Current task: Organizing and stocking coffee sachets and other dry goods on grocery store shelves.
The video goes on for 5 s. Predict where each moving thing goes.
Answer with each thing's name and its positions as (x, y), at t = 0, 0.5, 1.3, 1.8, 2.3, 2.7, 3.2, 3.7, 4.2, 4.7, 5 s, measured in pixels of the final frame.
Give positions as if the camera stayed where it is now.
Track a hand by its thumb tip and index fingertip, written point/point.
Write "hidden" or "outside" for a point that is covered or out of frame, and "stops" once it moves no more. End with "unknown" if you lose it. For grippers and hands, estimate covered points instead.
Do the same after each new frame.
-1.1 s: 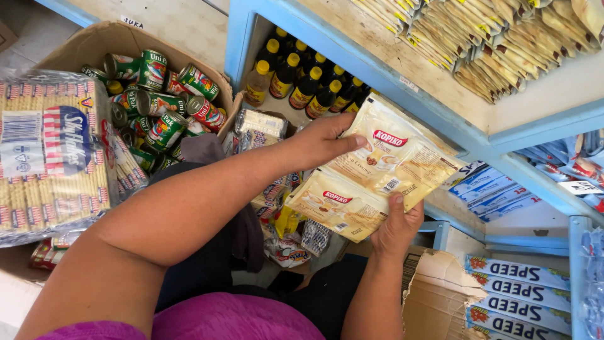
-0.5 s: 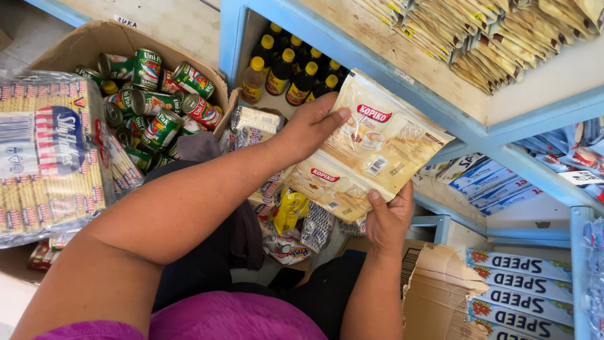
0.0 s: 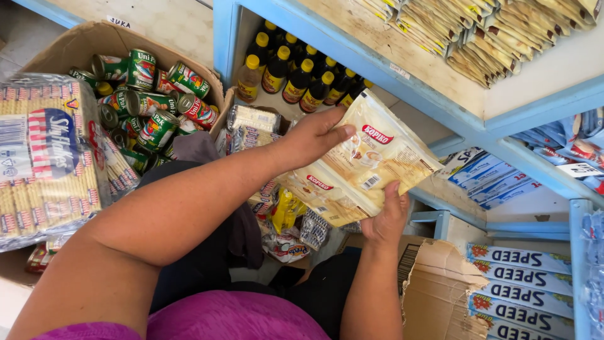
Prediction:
cream Kopiko coffee sachet bundle: (357, 164) (337, 178) (315, 193) (313, 195) (311, 196) (310, 197) (312, 200) (313, 203) stops
left hand: (352, 131)/(358, 125) (345, 137)/(353, 129) (342, 152)/(341, 149) (341, 153)/(340, 151) (340, 155)/(338, 153) (339, 156)/(340, 152) (340, 160)/(342, 155) (341, 162)/(343, 157) stops
right hand: (394, 183)/(388, 161) (374, 219)/(362, 182) (314, 260)/(325, 203) (311, 259)/(321, 207) (307, 260)/(319, 205) (306, 262)/(316, 211) (305, 266)/(316, 218) (302, 269)/(310, 220) (301, 270)/(307, 221) (305, 270)/(310, 226) (304, 272)/(309, 226)

